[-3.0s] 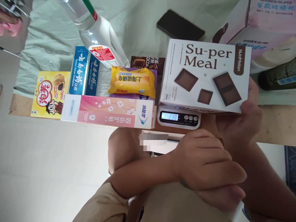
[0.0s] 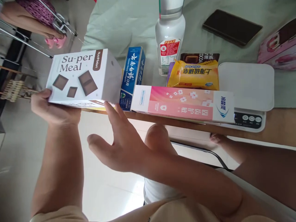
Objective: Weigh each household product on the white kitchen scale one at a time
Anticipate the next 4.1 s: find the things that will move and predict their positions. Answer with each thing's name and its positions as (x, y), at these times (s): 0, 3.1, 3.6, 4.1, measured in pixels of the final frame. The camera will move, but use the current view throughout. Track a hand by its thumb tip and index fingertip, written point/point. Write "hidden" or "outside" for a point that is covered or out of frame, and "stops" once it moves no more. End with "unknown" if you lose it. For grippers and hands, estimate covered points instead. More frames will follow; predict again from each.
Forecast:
left hand: (44, 91)/(77, 75) outside outside outside
right hand: (71, 150)/(104, 103) outside outside outside

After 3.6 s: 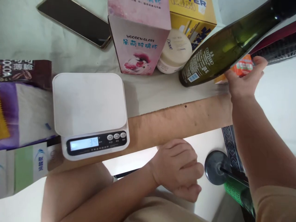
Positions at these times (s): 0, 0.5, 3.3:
small orange box: (238, 68) (240, 101) (69, 103)
left hand: (203, 188)/(197, 170) (205, 212)/(199, 175) unknown
right hand: (225, 70)/(252, 60) (239, 100)/(259, 92) (210, 172)/(114, 128)

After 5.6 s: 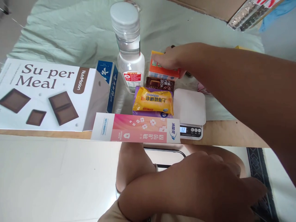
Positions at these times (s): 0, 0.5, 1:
pink Wooden Glass box: (203, 88) (203, 88) (239, 69)
left hand: (251, 209)/(236, 203) (245, 162)/(245, 166) (234, 128)/(237, 133)
right hand: (151, 50)/(166, 50) (242, 82)/(263, 64) (223, 74)/(247, 59)

